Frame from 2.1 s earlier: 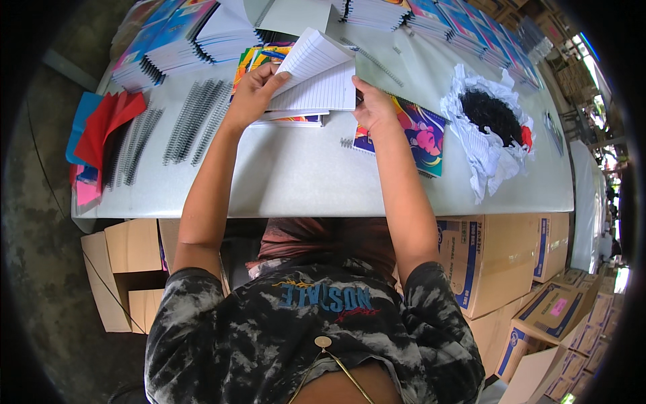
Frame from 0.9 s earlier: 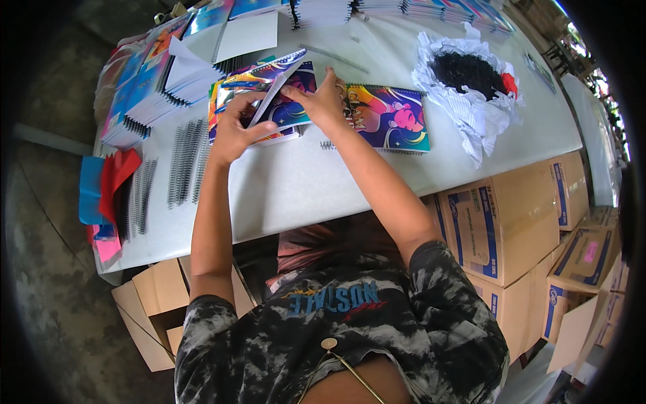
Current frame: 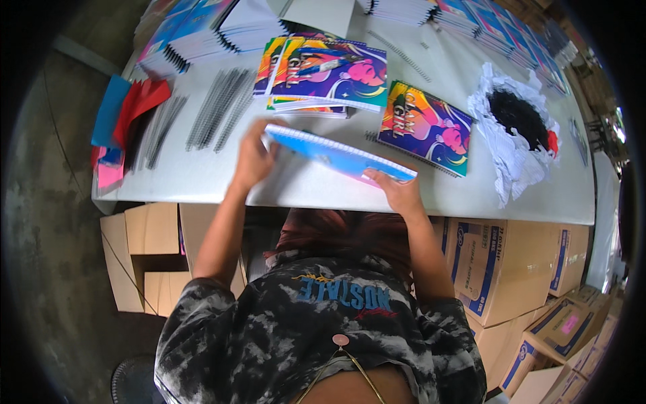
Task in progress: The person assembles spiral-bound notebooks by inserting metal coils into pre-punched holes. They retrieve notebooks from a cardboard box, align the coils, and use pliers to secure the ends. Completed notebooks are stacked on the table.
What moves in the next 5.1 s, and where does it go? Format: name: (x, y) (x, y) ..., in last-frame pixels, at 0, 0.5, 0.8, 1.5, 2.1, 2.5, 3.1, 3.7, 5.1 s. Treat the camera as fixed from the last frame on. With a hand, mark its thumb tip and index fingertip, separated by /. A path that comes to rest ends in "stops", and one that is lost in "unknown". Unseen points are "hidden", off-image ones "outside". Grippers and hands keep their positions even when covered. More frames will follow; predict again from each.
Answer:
colorful Glam Girl notebook: (341, 157) (350, 144) (348, 146) (348, 145) (349, 146) (346, 157) (333, 169) (339, 171) (337, 182)
metal spiral coil: hidden (214, 79) (258, 108) (272, 119) (264, 110) (276, 119) (245, 115) (256, 115) (276, 139)
left hand: (269, 138)/(270, 118) (214, 90)/(208, 85) (252, 108)/(268, 102) (272, 118)/(273, 129) (273, 109)/(269, 101) (279, 130)/(286, 95) (303, 193)/(285, 138) (317, 195)/(296, 128) (308, 217)/(325, 175)
right hand: (365, 172)/(365, 162) (379, 157)/(378, 147) (379, 159)/(379, 146) (381, 154)/(380, 137) (380, 159)/(377, 142) (377, 169)/(369, 152) (352, 188)/(351, 165) (358, 185)/(355, 164) (353, 190)/(353, 167)

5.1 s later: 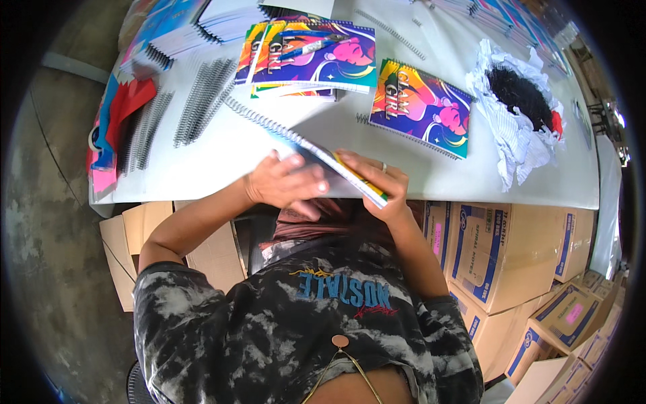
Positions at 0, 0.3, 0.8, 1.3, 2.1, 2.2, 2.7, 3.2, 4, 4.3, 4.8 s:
colorful Glam Girl notebook: (328, 165) (329, 166) (316, 164) (311, 135) (361, 175) (357, 179) (461, 73) (422, 99) stops
colorful Glam Girl notebook: (316, 56) (316, 56) (316, 56) (316, 56) (316, 56) (316, 56) (316, 56) (326, 48) (336, 132) stops
metal spiral coil: (264, 122) (269, 123) (273, 120) (278, 116) (389, 145) (389, 146) (449, 117) (407, 123) (413, 129) stops
left hand: (302, 202)/(318, 157) (317, 216)/(317, 155) (328, 181)/(294, 109) (334, 221)/(344, 165) (358, 138)/(365, 127) (360, 141)/(365, 132) (392, 87)/(361, 45) (338, 87)/(343, 55) (277, 129)/(261, 97) (258, 118)/(265, 108) (247, 95)/(236, 85)
right hand: (347, 173)/(345, 149) (344, 172)/(337, 151) (336, 175)/(326, 150) (334, 169)/(331, 138) (375, 147)/(379, 144) (372, 152)/(382, 145) (505, 132)/(514, 129) (449, 138)/(476, 137) (378, 139)/(379, 128) (373, 143)/(372, 129) (373, 147)/(370, 126)

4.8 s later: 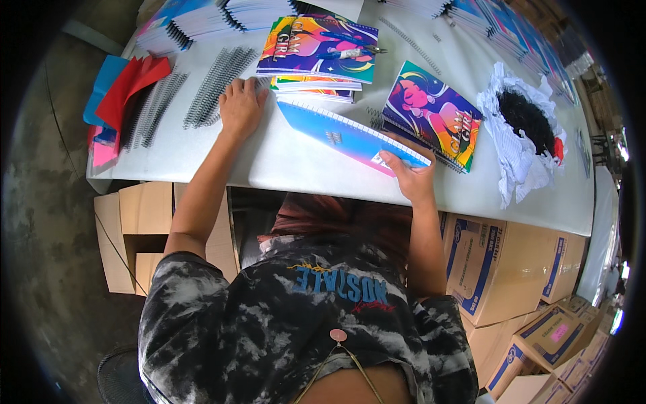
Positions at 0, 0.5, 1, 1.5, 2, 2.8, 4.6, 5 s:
colorful Glam Girl notebook: (351, 139) (357, 128) (356, 128) (351, 133) (341, 140) (344, 137) (351, 166) (341, 158)
metal spiral coil: (242, 76) (279, 97) (270, 92) (243, 94) (262, 88) (255, 94) (270, 91) (281, 111)
left hand: (260, 91)/(249, 80) (274, 90)/(280, 103) (266, 87)/(266, 104) (270, 96)/(269, 82) (275, 97)/(279, 77) (264, 106)/(270, 93) (334, 181)/(325, 112) (333, 201)/(329, 156)
right hand: (382, 155)/(382, 134) (389, 144)/(390, 124) (388, 145)/(388, 126) (382, 150)/(379, 131) (372, 160)/(365, 141) (371, 158)/(367, 139) (356, 178)/(359, 154) (352, 174)/(354, 149)

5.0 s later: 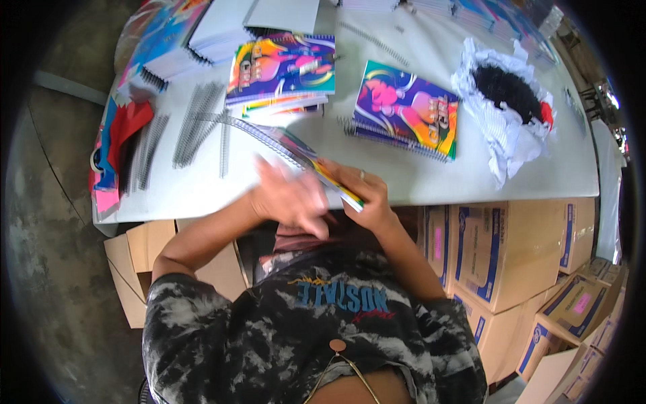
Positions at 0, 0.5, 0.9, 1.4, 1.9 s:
colorful Glam Girl notebook: (407, 106) (407, 106) (407, 106) (407, 106) (416, 95)
colorful Glam Girl notebook: (315, 167) (307, 137) (326, 115) (354, 176) hidden
metal spiral coil: (398, 135) (398, 135) (398, 135) (398, 135) (443, 46)
metal spiral coil: (252, 131) (289, 115) (321, 94) (389, 153) hidden
left hand: (319, 208)/(304, 166) (331, 234)/(339, 173) (357, 219)/(332, 143) (344, 143)/(351, 132) (371, 59)/(359, 48)
right hand: (332, 180)/(327, 155) (326, 176)/(325, 143) (330, 181)/(349, 128) (369, 157)/(377, 147) (526, 135)/(528, 115)

